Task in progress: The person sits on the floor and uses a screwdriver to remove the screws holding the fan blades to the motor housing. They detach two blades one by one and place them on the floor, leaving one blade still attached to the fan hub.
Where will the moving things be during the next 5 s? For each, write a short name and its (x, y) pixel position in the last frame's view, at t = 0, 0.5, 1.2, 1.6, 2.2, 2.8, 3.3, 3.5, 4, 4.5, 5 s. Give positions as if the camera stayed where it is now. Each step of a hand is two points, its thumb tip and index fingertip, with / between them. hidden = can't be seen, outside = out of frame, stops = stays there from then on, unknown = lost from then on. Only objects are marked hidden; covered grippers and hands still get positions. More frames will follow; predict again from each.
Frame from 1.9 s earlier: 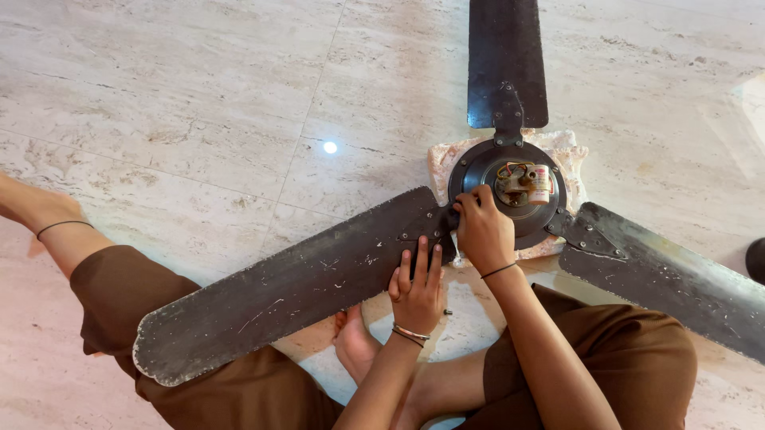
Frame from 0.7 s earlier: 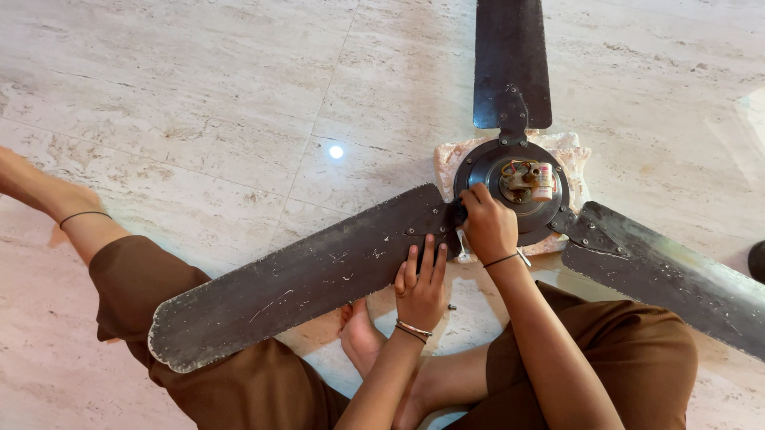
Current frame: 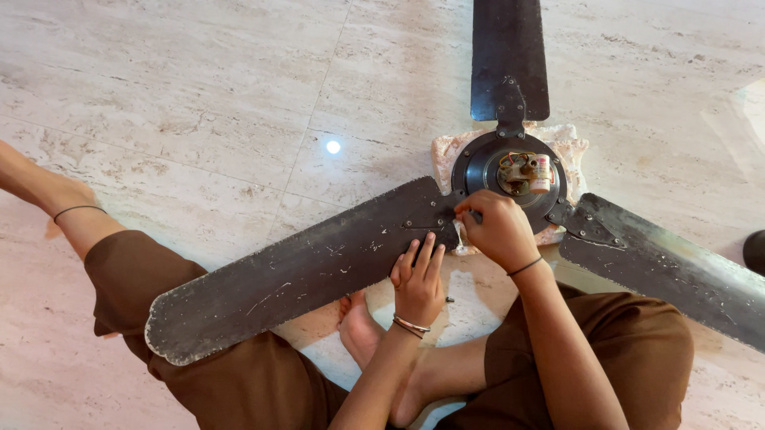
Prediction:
black fan blade with chipped edges: (299, 271) (321, 288) (311, 301) (240, 219) (285, 157) (257, 134) (271, 155) stops
black-handled screwdriver: (493, 231) (525, 319) (539, 320) (549, 341) (520, 322) (519, 315) (579, 331) (608, 340) (552, 306) (536, 311) (531, 308)
left hand: (433, 268)/(440, 248) (431, 304)/(440, 300) (364, 290)/(368, 290) (295, 242)/(278, 232) (283, 171)/(282, 169) (298, 180)/(276, 165) (231, 196)/(227, 186) (173, 209)/(170, 190) outside outside outside/(346, 396)
right hand: (469, 215)/(461, 213) (462, 310)/(465, 307) (487, 296)/(485, 295) (467, 309)/(470, 300) (460, 309)/(462, 285) (466, 297)/(465, 290) (511, 271)/(510, 271) (518, 281)/(521, 282) (505, 318)/(505, 299) (491, 307)/(493, 286) (496, 298)/(496, 281)

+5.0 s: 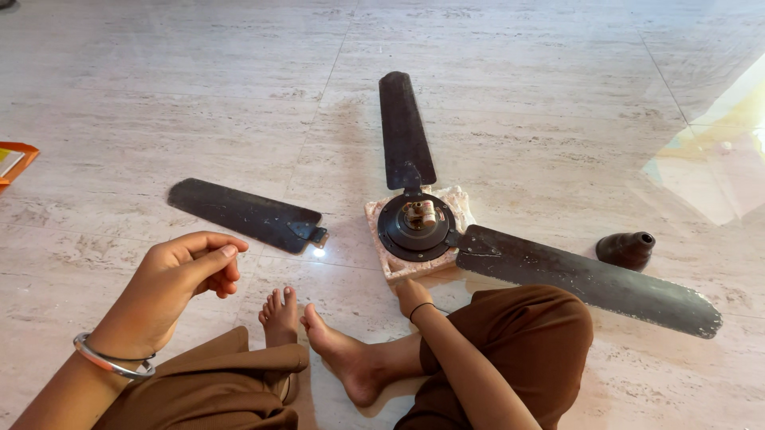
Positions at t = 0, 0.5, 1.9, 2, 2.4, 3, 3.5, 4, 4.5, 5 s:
black-handled screwdriver: (436, 308) hidden (476, 316) (480, 312) (493, 314) (476, 296) (485, 261) (449, 213) stops
left hand: (228, 250)/(245, 252) (294, 235)/(310, 241) (369, 258)/(366, 257) (373, 264)/(371, 263) (384, 277)/(394, 267) (378, 271)/(382, 256) (381, 278)/(378, 271) stops
right hand: (410, 304)/(408, 292) (405, 295)/(402, 285) (441, 286)/(436, 281) (448, 290)/(443, 287) (463, 293)/(461, 291) (447, 289)/(445, 278) (483, 251)/(495, 235) (461, 216)/(457, 206) (460, 222)/(457, 214) (456, 218)/(457, 212)

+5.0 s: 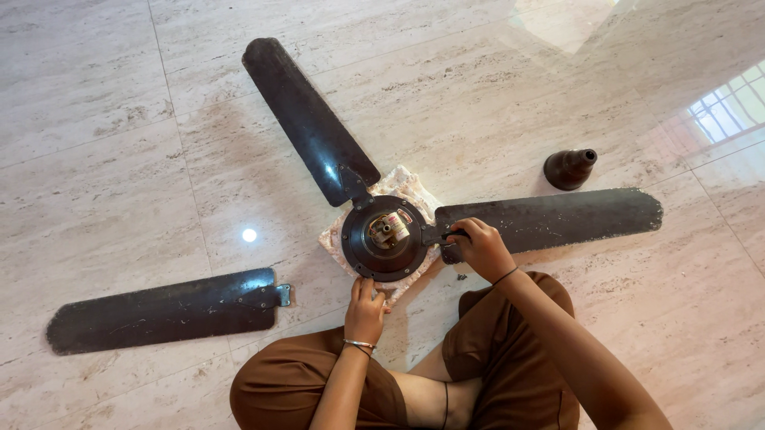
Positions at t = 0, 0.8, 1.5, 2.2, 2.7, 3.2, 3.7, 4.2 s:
black-handled screwdriver: (449, 234) (437, 236) (430, 240) hidden hidden hidden hidden (432, 228)
right hand: (457, 233)/(455, 227) (456, 247)/(461, 249) (448, 248)/(452, 245) (443, 248)/(444, 247) (436, 236)/(442, 235) (427, 245)/(424, 245) (441, 241)/(436, 239) (438, 233)/(446, 234)

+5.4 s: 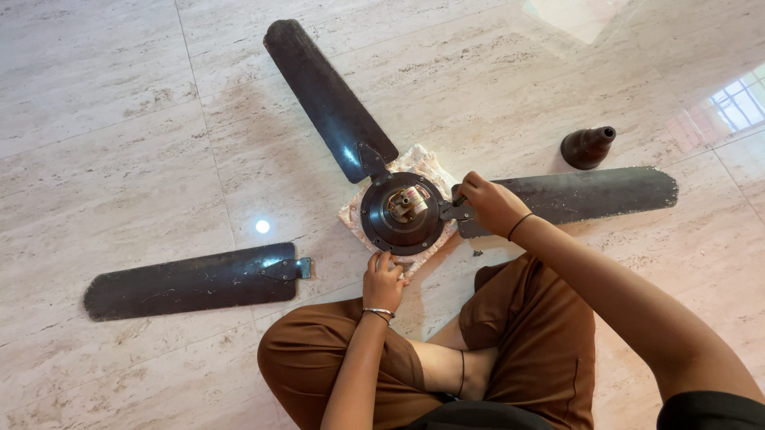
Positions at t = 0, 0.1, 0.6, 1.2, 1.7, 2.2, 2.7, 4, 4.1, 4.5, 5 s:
black-handled screwdriver: (457, 201) (463, 199) (584, 230) (590, 255) (461, 217) (454, 224) (456, 228) (475, 195) (476, 195) (469, 188) (466, 185)
left hand: (408, 283)/(402, 272) (409, 284)/(403, 272) (411, 287)/(410, 265) (408, 271)/(409, 261) (424, 232)/(417, 234) (450, 239)/(448, 231) (450, 243)/(448, 236) (422, 226)/(418, 225) stops
right hand: (474, 203)/(463, 194) (478, 202)/(469, 194) (607, 232)/(610, 219) (607, 249)/(605, 238) (477, 209)/(481, 198) (458, 225)/(464, 205) (454, 228)/(467, 206) (483, 196)/(500, 181) (483, 195)/(499, 180) (474, 186)/(483, 170) (483, 188)/(476, 169)

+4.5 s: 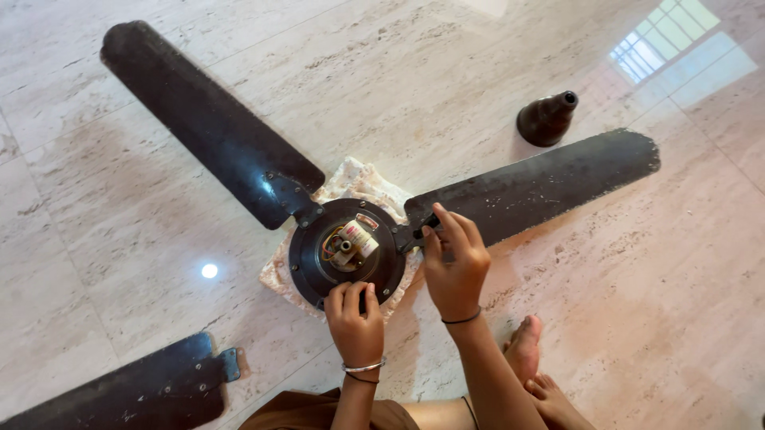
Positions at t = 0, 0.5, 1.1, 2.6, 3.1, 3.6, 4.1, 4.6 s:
black-handled screwdriver: (422, 232) (418, 233) (417, 235) (423, 237) (423, 239) (418, 241) (415, 242) (413, 246)
right hand: (428, 228)/(436, 205) (442, 231)/(427, 209) (443, 238)/(428, 216) (441, 235)/(440, 217) (447, 238)/(445, 216) (432, 238)/(432, 225) (427, 239)/(427, 227) (418, 241)/(423, 232)

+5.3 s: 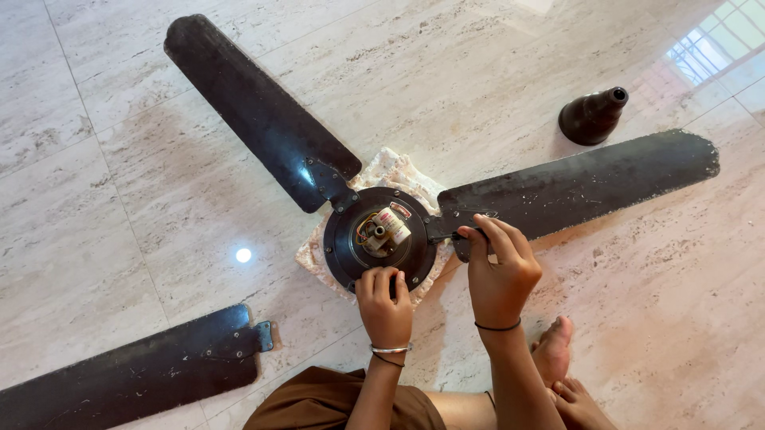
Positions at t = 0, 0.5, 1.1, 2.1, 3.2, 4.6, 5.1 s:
black-handled screwdriver: (457, 235) (452, 232) (454, 234) (457, 233) (450, 222) (454, 68) (461, 94)
right hand: (473, 223)/(477, 214) (464, 226)/(471, 213) (468, 228)/(470, 211) (476, 231)/(473, 217) (451, 242)/(460, 238) (459, 151)/(441, 84) (459, 137)/(458, 130)

